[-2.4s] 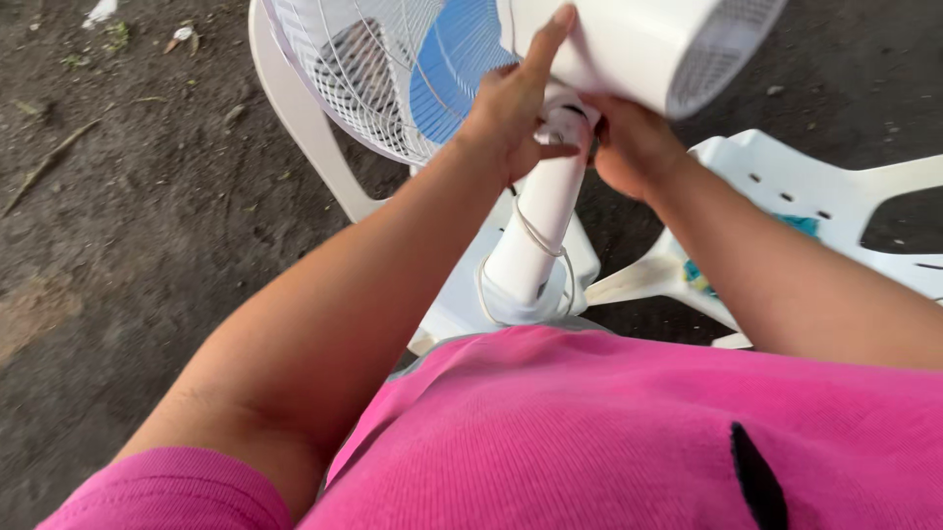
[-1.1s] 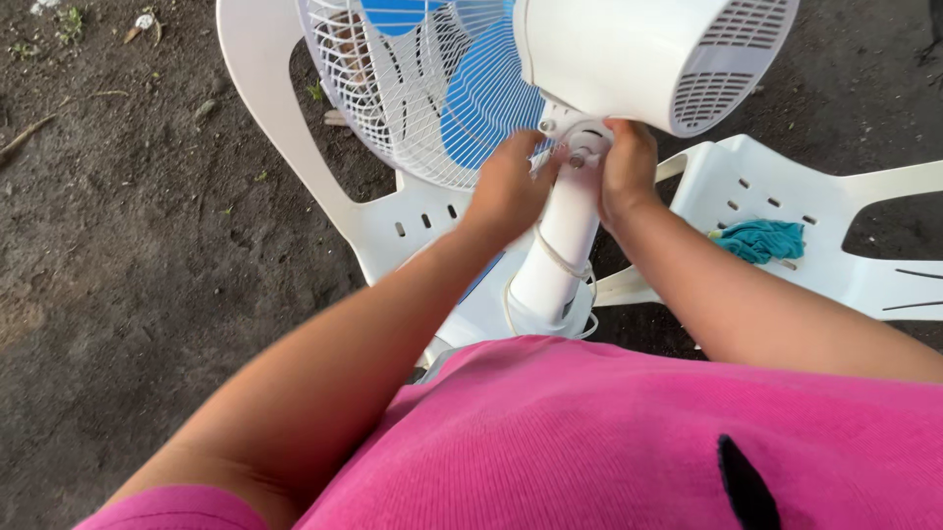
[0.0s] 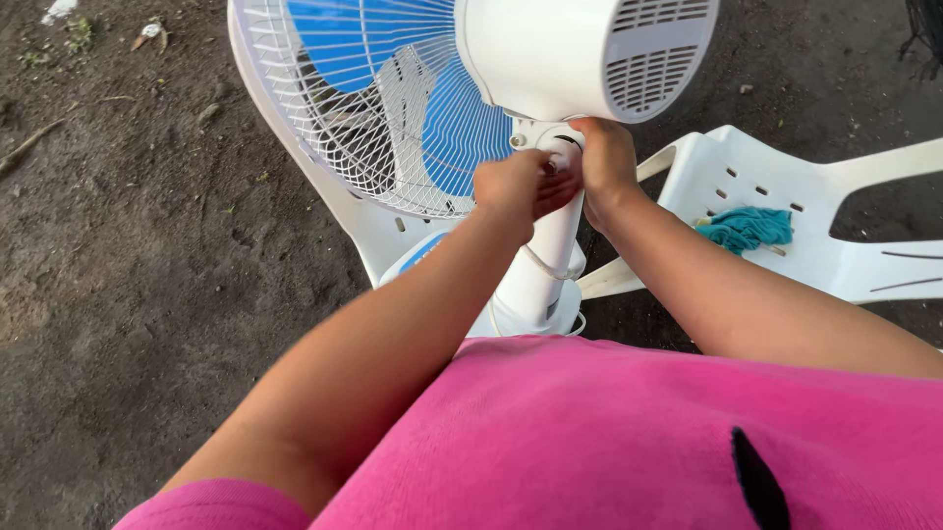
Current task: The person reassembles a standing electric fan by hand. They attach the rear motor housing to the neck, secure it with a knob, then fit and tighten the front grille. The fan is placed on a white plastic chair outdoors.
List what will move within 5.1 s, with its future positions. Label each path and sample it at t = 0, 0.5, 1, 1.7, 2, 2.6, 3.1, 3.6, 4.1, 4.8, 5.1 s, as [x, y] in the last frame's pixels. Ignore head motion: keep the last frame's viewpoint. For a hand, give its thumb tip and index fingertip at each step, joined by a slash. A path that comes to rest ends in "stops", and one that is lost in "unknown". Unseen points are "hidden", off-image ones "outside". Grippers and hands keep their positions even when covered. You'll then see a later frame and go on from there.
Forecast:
white electric fan with blue blades: [508, 118] [489, 120] [473, 118] [462, 122] [468, 121] [463, 120] [465, 120] [465, 124] [463, 136] [483, 135] [491, 134]
small fan neck locking knob: [557, 162] [539, 163] [513, 172] [499, 165] [513, 171] [511, 173] [509, 175] [509, 175] [511, 181] [516, 165] [516, 165]
left hand: [549, 155]/[543, 168] [529, 153]/[512, 148] [538, 175]/[541, 143] [519, 169]/[503, 158] [515, 154]/[513, 167] [531, 160]/[507, 165] [495, 162]/[507, 176] [509, 157]/[516, 188] [539, 176]/[517, 172] [377, 71]/[461, 153] outside/[480, 59]
right hand: [579, 120]/[560, 119] [564, 120]/[544, 120] [553, 122]/[527, 128] [538, 121]/[526, 117] [539, 119]/[529, 117] [533, 115]/[526, 116] [535, 118]/[527, 116] [534, 116]/[527, 114] [532, 116]/[552, 141] [541, 107]/[554, 136] [538, 102]/[551, 134]

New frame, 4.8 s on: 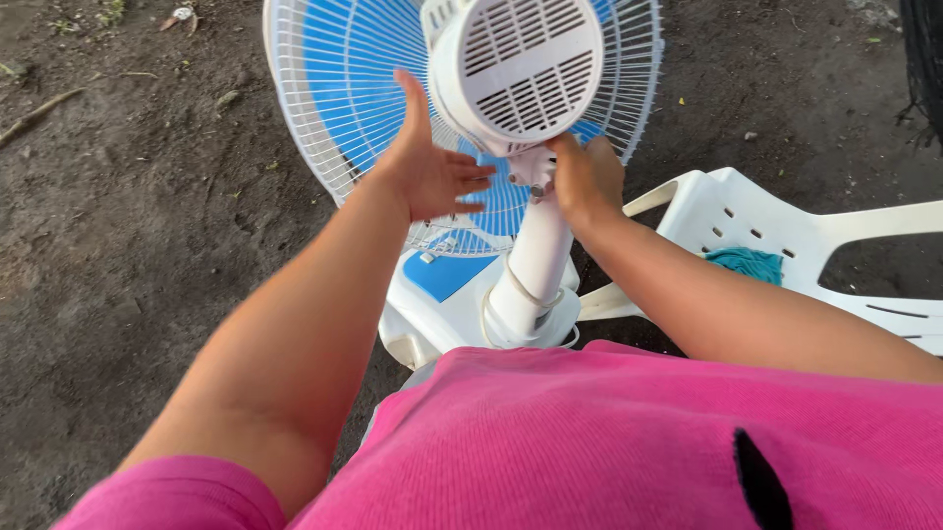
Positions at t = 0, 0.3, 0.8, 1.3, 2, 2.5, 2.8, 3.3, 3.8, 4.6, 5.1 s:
white electric fan with blue blades: [494, 147] [501, 146] [501, 134] [505, 127] [507, 151] [492, 147] [506, 175] [494, 167] [487, 162] [481, 152] [486, 150]
small fan neck locking knob: [538, 187] [538, 187] [538, 187] [538, 187] [538, 187] [538, 187] [538, 187] [538, 187] [538, 187] [505, 184] hidden
left hand: [399, 74]/[470, 162] [431, 9]/[498, 75] [513, 13]/[491, 73] [535, 20]/[514, 82] [552, 40]/[476, 92] [495, 29]/[482, 84] [516, 61]/[425, 115] [497, 63]/[461, 132] [491, 63]/[473, 124] [499, 196]/[495, 208] [518, 196]/[515, 178]
right hand: [552, 126]/[562, 156] [549, 121]/[558, 153] [525, 156]/[515, 134] [564, 115]/[532, 108] [548, 129]/[526, 126] [529, 105]/[513, 103] [520, 154]/[510, 136] [526, 163]/[516, 158] [526, 156]/[518, 149] [528, 147]/[518, 147] [529, 141]/[516, 145]

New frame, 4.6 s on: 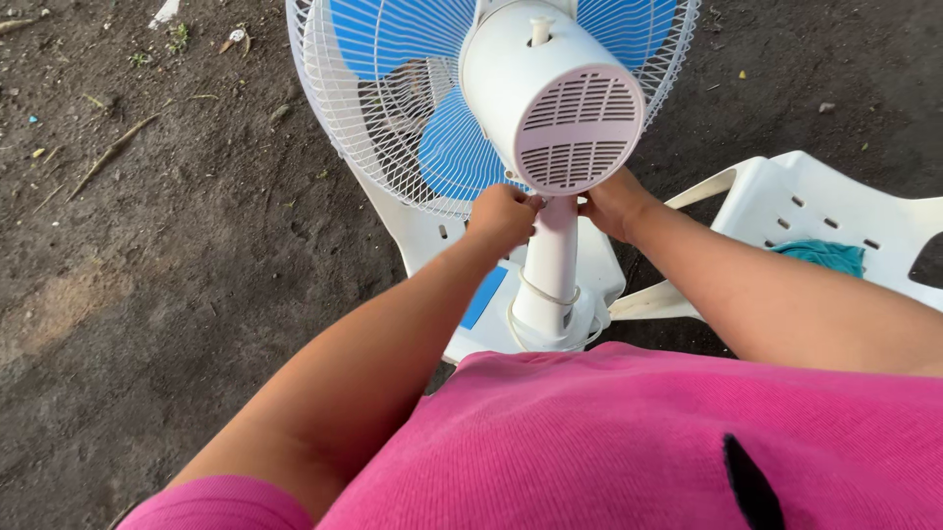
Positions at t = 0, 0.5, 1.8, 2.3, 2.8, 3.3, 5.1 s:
white electric fan with blue blades: [516, 162] [520, 160] [514, 158] [520, 168] [526, 183] [532, 198] [506, 167]
small fan neck locking knob: [536, 203] hidden hidden hidden hidden hidden [581, 170]
left hand: [535, 205]/[532, 216] [553, 207]/[550, 188] [542, 206]/[545, 190] [565, 211]/[554, 213] [570, 225]/[562, 234] [579, 227]/[576, 242] unknown
right hand: [564, 155]/[553, 154] [565, 149]/[551, 152] [566, 146]/[551, 145] [570, 157]/[556, 160] [576, 173]/[562, 170] [590, 186]/[571, 185] [561, 200]/[558, 141]

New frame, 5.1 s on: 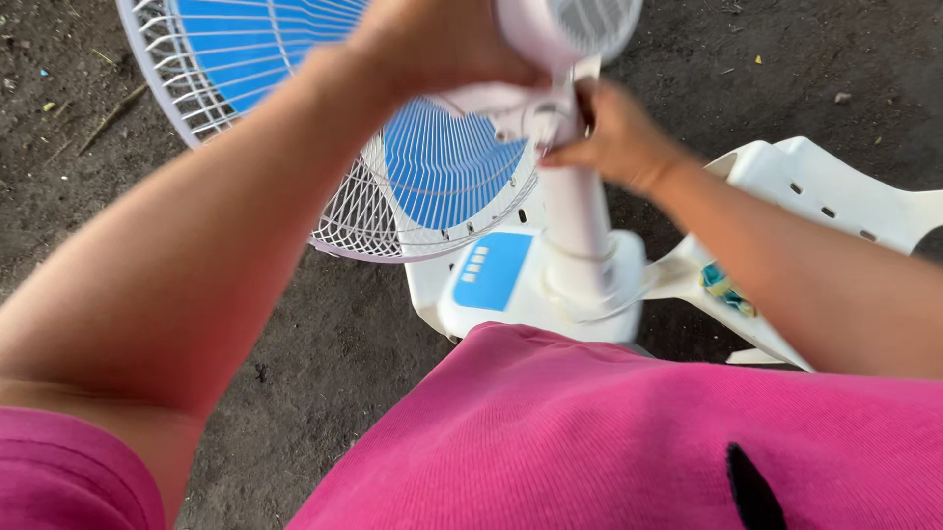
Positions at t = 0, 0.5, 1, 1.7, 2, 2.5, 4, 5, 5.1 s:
white electric fan with blue blades: [494, 132] [533, 170] [545, 183] [556, 250] [552, 252] [550, 255] [576, 241] stops
small fan neck locking knob: [545, 130] [545, 130] [545, 130] [545, 130] [545, 130] [545, 130] hidden [507, 217] [504, 215]
right hand: [545, 168]/[547, 109] [591, 107]/[581, 98] [567, 101]/[568, 116] [538, 203]/[552, 218] [550, 222]/[566, 231] [552, 225]/[598, 221] [557, 196]/[573, 222] [544, 204]/[577, 221] [548, 205]/[584, 218]

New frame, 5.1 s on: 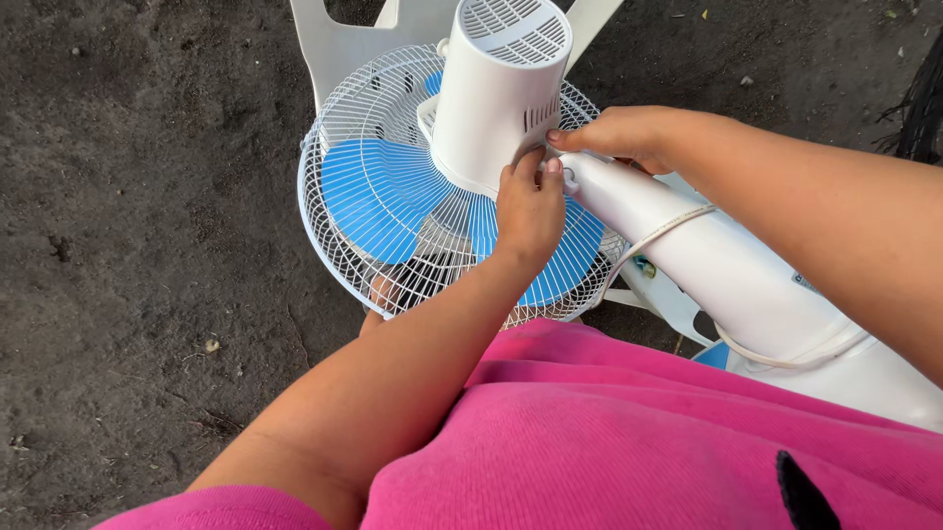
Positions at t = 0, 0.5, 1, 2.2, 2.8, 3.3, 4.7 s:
small fan neck locking knob: [567, 178] [566, 175] [581, 175] [584, 171] [608, 164] [596, 176] [595, 171]
left hand: [560, 160]/[544, 144] [545, 181]/[557, 155] [562, 149]/[551, 170] [552, 154]/[527, 167] [559, 204]/[579, 198] [569, 184]/[576, 166] [563, 168]/[534, 179]
right hand: [549, 141]/[574, 162] [552, 132]/[562, 151] [550, 133]/[562, 147] [552, 124]/[565, 145] [554, 127]/[563, 146] [556, 126]/[563, 142] [561, 125]/[570, 140]

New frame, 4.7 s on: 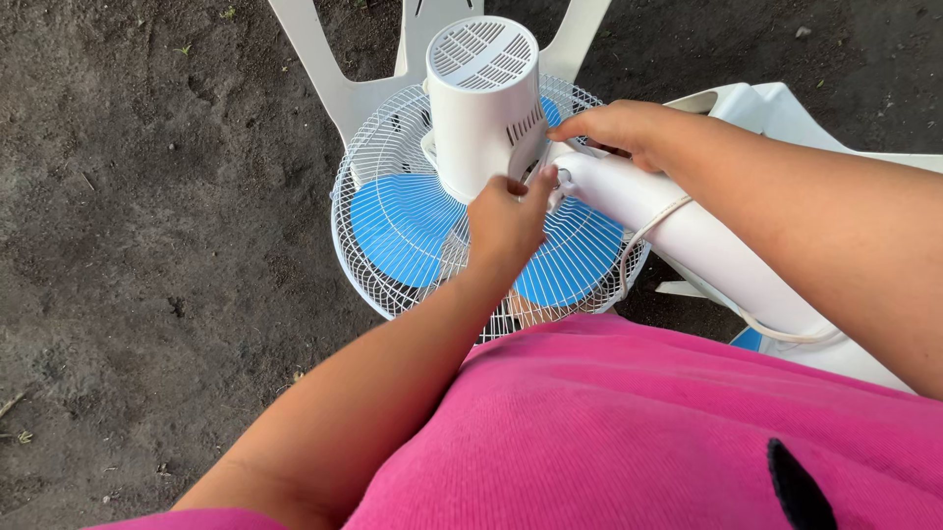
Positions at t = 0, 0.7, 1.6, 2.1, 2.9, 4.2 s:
left hand: [550, 178]/[528, 192] [556, 158]/[554, 180] [565, 185]/[555, 171] [565, 178]/[550, 181] [554, 158]/[557, 186] [553, 192]/[563, 178]

